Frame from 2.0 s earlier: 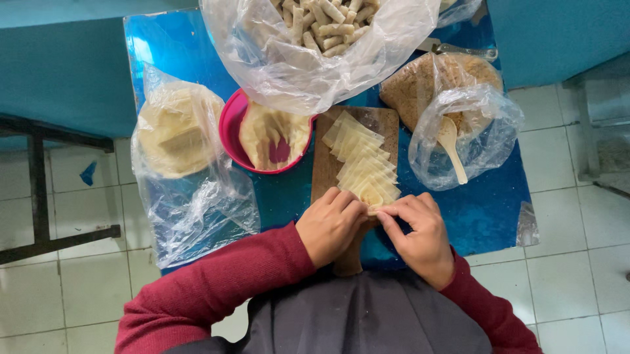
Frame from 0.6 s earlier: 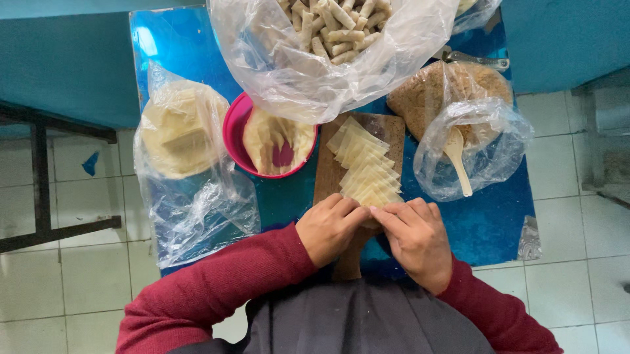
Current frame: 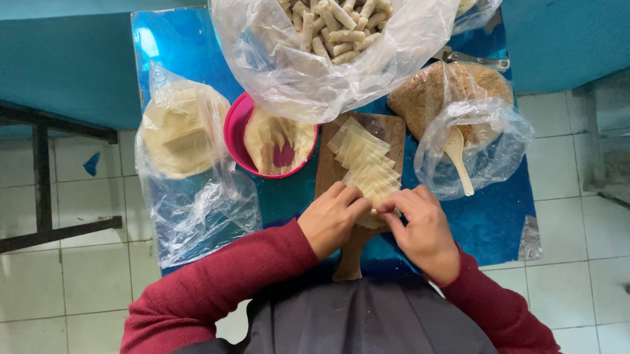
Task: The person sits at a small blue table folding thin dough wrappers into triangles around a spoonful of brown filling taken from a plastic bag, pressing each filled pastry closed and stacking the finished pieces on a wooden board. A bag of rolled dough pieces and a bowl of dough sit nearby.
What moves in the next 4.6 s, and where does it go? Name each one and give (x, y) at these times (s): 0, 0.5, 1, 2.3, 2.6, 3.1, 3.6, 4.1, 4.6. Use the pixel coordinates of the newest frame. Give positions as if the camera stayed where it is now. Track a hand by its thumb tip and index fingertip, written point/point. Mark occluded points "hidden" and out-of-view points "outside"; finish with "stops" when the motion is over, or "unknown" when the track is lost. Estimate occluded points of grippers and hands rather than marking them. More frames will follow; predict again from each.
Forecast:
cream plastic spoon: (458, 157) (458, 157) (458, 157) (458, 157) (458, 157) (458, 157) (458, 157) (469, 146) (482, 142)
thin dough wrapper for a filled roll: (375, 209) (373, 206) (375, 204) (371, 191) (377, 186) (397, 222) hidden hidden hidden
left hand: (353, 222)/(367, 208) (355, 217)/(364, 205) (353, 218)/(368, 206) (358, 209)/(365, 181) (365, 208)/(366, 178) (405, 235)/(411, 218) (369, 54)/outside (370, 208)/(364, 193) (357, 215)/(353, 205)
right hand: (384, 213)/(383, 207) (379, 212)/(379, 207) (384, 210)/(380, 203) (384, 204)/(374, 191) (392, 195)/(384, 180) (412, 214)/(411, 195) (465, 195)/(491, 179) (474, 167)/(486, 154) (502, 153)/(496, 145)

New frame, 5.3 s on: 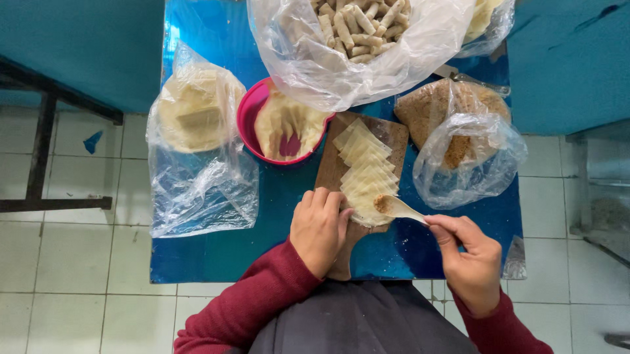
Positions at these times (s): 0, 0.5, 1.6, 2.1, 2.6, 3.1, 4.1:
cream plastic spoon: (406, 210) (394, 214) (467, 184) (454, 175) stops
left hand: (351, 212)/(344, 201) (352, 214)/(344, 206) (355, 214)/(358, 206) (361, 219)/(360, 214) (366, 220)/(366, 208) (361, 219)/(368, 197) (362, 219)/(365, 209)
right hand: (433, 225)/(431, 216) (429, 247)/(408, 232) (471, 202)/(479, 199) (390, 219)/(399, 214) (385, 219)/(393, 217) (380, 217)/(387, 207) (382, 213)/(384, 211)

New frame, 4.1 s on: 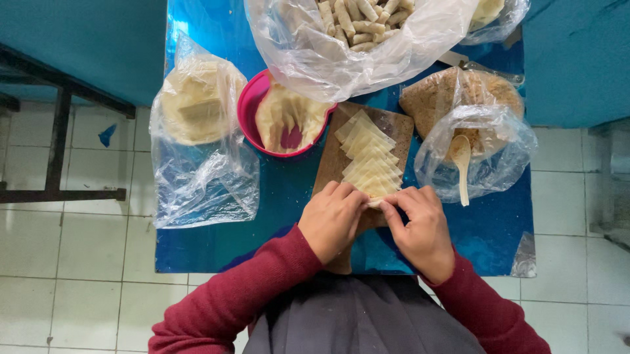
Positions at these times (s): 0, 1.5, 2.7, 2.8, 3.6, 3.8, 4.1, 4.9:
left hand: (363, 210)/(366, 201) (365, 196)/(361, 186) (360, 199)/(364, 177) (361, 198)/(366, 177) (351, 206)/(360, 195) (355, 205)/(359, 195) stops
right hand: (383, 205)/(385, 202) (376, 200)/(382, 201) (371, 200)/(381, 203) (371, 201)/(381, 203) (381, 202)/(375, 194) (380, 207)/(375, 195) (382, 200)/(377, 196) (381, 197)/(377, 191)

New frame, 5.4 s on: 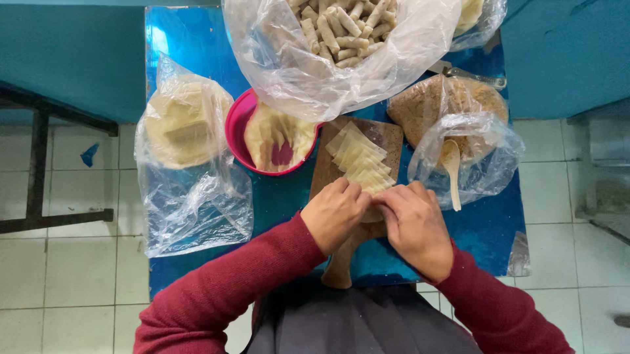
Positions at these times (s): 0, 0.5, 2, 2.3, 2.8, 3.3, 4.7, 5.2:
cream plastic spoon: (453, 171) (453, 171) (453, 171) (453, 171) (453, 171) (453, 171) (480, 177) (398, 200)
thin dough wrapper for a filled roll: (373, 200) (377, 193) (372, 179) (371, 177) (387, 192) (396, 118) hidden hidden
left hand: (356, 214)/(357, 205) (359, 206)/(363, 197) (362, 200)/(365, 173) (361, 199)/(363, 173) (381, 204)/(388, 181) (377, 130)/(396, 96) (352, 210)/(341, 200) (355, 213)/(342, 202)
right hand: (382, 211)/(376, 202) (385, 200)/(380, 193) (383, 188)/(376, 177) (391, 189)/(379, 172) (404, 194)/(407, 175) (449, 222)/(456, 189) (520, 192)/(513, 186) (432, 218)/(427, 209)

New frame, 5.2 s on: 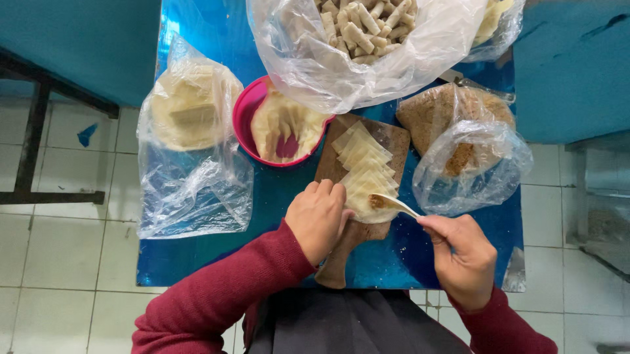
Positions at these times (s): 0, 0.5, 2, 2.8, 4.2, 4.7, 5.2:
cream plastic spoon: (397, 205) (405, 209) (451, 178) stops
left hand: (351, 214)/(339, 201) (351, 214)/(341, 203) (367, 224)/(369, 205) (365, 213)/(372, 195) (361, 200)/(357, 203) (360, 201)/(359, 201) (361, 209)/(362, 204)
right hand: (429, 226)/(425, 216) (445, 244)/(431, 229) (389, 218)/(393, 204) (381, 214)/(384, 191) (387, 232)/(372, 214) (385, 233)/(371, 214) (380, 213)/(382, 203)

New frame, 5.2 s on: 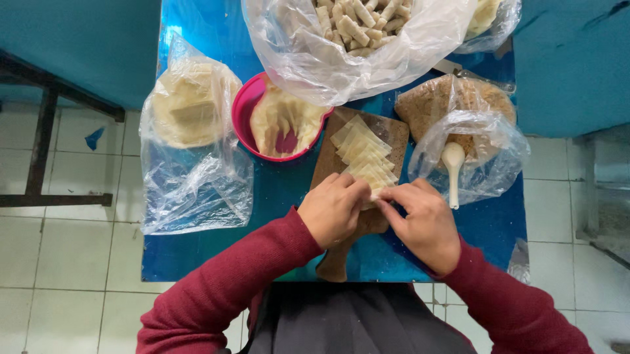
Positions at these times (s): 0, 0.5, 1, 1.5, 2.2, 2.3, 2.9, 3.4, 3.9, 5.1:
thin dough wrapper for a filled roll: (374, 198) (371, 186) (371, 189) (372, 186) (370, 180) (370, 180) (368, 175) (367, 171) (363, 167) hidden
left hand: (362, 201)/(363, 197) (366, 193)/(364, 176) (356, 201)/(361, 190) (368, 212)/(362, 190) (357, 199)/(361, 187) (358, 198)/(360, 184) (352, 193)/(357, 181) (352, 189)/(358, 176) (354, 181)/(348, 166) (397, 67)/(404, 1)
right hand: (381, 204)/(383, 194) (378, 194)/(385, 191) (384, 196)/(377, 188) (380, 189)/(380, 184) (378, 188)/(377, 182) (379, 186)/(377, 182) (377, 181)/(375, 175) (376, 180)/(375, 172) (378, 177)/(371, 162) (456, 199)/(449, 186)

